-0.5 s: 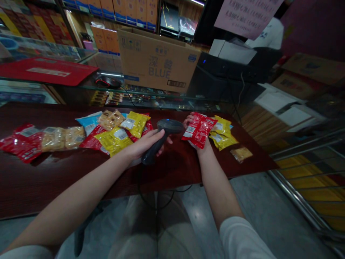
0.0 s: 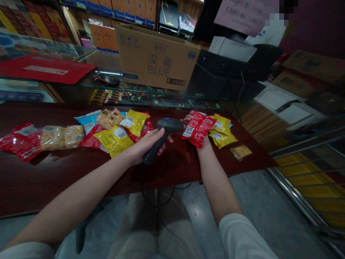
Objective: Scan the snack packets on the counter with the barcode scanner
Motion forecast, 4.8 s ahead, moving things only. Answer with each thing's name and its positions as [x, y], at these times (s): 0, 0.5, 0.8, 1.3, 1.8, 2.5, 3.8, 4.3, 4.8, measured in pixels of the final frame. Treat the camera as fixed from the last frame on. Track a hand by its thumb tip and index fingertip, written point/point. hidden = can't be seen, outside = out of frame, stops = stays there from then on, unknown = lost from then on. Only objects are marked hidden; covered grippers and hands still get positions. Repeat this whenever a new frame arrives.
black barcode scanner: [161, 135] [162, 136] [159, 135] [156, 132] [156, 132] [155, 130] [132, 121] [132, 120] [153, 124]
red snack packet: [198, 129] [196, 130] [198, 125] [218, 123] [219, 124] [212, 140] stops
red snack packet: [147, 128] [147, 128] [147, 128] [147, 128] [147, 128] hidden [142, 140] [162, 127] [190, 119]
left hand: [167, 128]/[171, 135] [167, 129]/[171, 136] [165, 125]/[170, 133] [160, 122]/[166, 128] [160, 122]/[166, 129] [160, 118]/[165, 128] [132, 100]/[143, 107] [133, 100]/[143, 109] [157, 112]/[163, 121]
right hand: [192, 115]/[185, 115] [195, 113]/[186, 114] [201, 110]/[197, 112] [232, 115]/[233, 116] [231, 123]/[230, 119] [213, 117]/[215, 111] [149, 133]/[152, 134] [171, 124]/[175, 125] [190, 124]/[197, 118]

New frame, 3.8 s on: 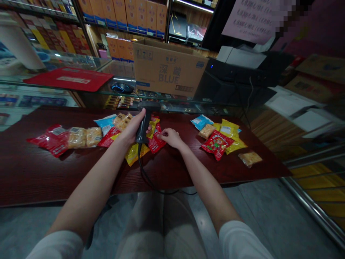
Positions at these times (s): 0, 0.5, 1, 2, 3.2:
black barcode scanner: [144, 124] [144, 123] [164, 128] [173, 136] hidden
red snack packet: [156, 142] [174, 131] [198, 124] [195, 126] [222, 130]
left hand: [146, 105]/[154, 112] [146, 106]/[155, 114] [168, 116]/[173, 125] [179, 125]/[183, 133] unknown
right hand: [158, 136]/[161, 137] [179, 128]/[183, 129] [197, 129]/[205, 123] [193, 131]/[198, 122] [220, 128]/[220, 123]

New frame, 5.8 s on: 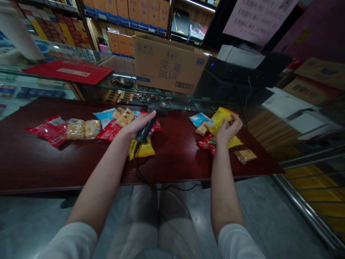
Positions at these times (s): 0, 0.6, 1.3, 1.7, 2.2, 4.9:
black barcode scanner: [149, 124] [150, 123] [146, 121] [148, 122] [161, 125] [148, 122]
yellow snack packet: [219, 120] [213, 126] stops
yellow snack packet: [142, 148] [142, 148] [160, 139] [174, 130] [188, 121] [188, 138]
red snack packet: [156, 125] [156, 125] [156, 125] [156, 125] [156, 125] [167, 125]
left hand: [157, 111]/[158, 119] [155, 109]/[157, 118] [150, 100]/[158, 111] [152, 103]/[159, 114] [167, 114]/[170, 126] [152, 106]/[159, 116]
right hand: [225, 120]/[230, 116] [214, 124]/[219, 117] [167, 142]/[171, 141] [183, 129]/[186, 129] [194, 124]/[198, 125] [170, 130]/[175, 121]

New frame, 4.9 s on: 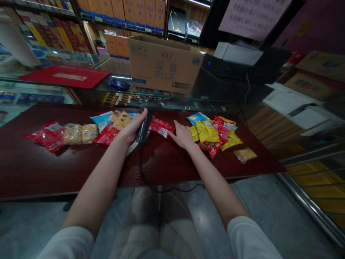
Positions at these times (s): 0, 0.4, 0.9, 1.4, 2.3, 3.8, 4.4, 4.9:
black barcode scanner: [145, 124] [142, 123] [155, 126] [157, 127] [147, 120] [133, 115] [138, 114] [142, 126]
red snack packet: [162, 127] [171, 123] [187, 115] [185, 115] [217, 116] [209, 118] stops
clear-wrapped biscuit packet: [122, 121] [122, 121] [122, 121] [122, 121] [122, 121] [122, 121] [122, 121] [177, 117]
left hand: [148, 108]/[156, 117] [145, 105]/[152, 115] [159, 114]/[163, 124] [162, 116]/[164, 127] [157, 113]/[156, 121] [134, 112]/[141, 116] [139, 110]/[146, 115] [142, 114]/[152, 120]
right hand: [167, 131]/[173, 122] [173, 128]/[178, 125] [187, 120]/[192, 119] [186, 122]/[191, 119] [217, 120]/[225, 116] [212, 122]/[221, 117] [166, 132]/[166, 122] [176, 123]/[178, 121]

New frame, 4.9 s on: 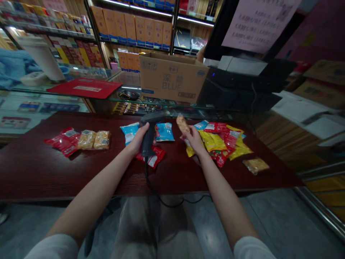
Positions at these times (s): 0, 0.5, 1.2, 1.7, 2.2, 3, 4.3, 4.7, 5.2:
black barcode scanner: [149, 133] [153, 137] [158, 142] [157, 139] [155, 138] [149, 131] [156, 139] stops
clear-wrapped biscuit packet: [183, 125] [189, 129] [187, 130] [191, 125] [229, 128] [224, 128] stops
blue snack packet: [164, 132] [164, 132] [164, 132] [164, 132] [164, 132] [164, 132] [180, 128] stops
left hand: [150, 122]/[159, 128] [154, 126]/[162, 134] [162, 131]/[169, 143] [161, 129]/[167, 137] [159, 126]/[165, 135] [149, 119]/[158, 127] [160, 128]/[167, 137] [162, 129]/[167, 136] [164, 131]/[167, 137]
right hand: [182, 131]/[184, 128] [194, 130]/[188, 130] [193, 132]/[188, 131] [195, 128]/[192, 127] [227, 132]/[233, 128] [169, 134]/[175, 127] [181, 138]/[186, 132] [179, 139]/[183, 133] [179, 139]/[182, 133]

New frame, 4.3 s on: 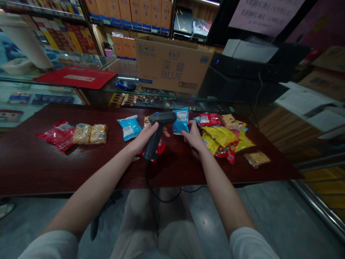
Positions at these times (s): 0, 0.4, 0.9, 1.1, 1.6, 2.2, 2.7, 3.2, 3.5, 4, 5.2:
black barcode scanner: [156, 132] [157, 132] [157, 133] [156, 132] [150, 135] [154, 132] [152, 126] [143, 127] [153, 132] [156, 132] [133, 123]
blue snack packet: [181, 121] [179, 123] [179, 122] [188, 116] [224, 118] [215, 123] stops
red snack packet: [159, 150] [159, 150] [159, 150] [159, 150] [159, 150] [159, 150] [164, 146] [178, 127] [190, 118] [184, 121] [225, 119]
left hand: [160, 121]/[167, 130] [161, 122]/[167, 129] [163, 124]/[167, 131] [161, 122]/[166, 129] [160, 123]/[159, 131] [160, 119]/[164, 128] [151, 110]/[163, 119] [145, 107]/[155, 120] [160, 119]/[165, 128] [163, 120]/[167, 129] [137, 109]/[139, 116]
right hand: [182, 131]/[186, 125] [179, 132]/[184, 126] [179, 132]/[183, 126] [189, 126]/[194, 119] [229, 122]/[237, 116] [197, 122]/[194, 120] [169, 146]/[171, 142] [185, 130]/[190, 128] [195, 124]/[201, 122] [191, 129]/[192, 119] [231, 124]/[238, 119]

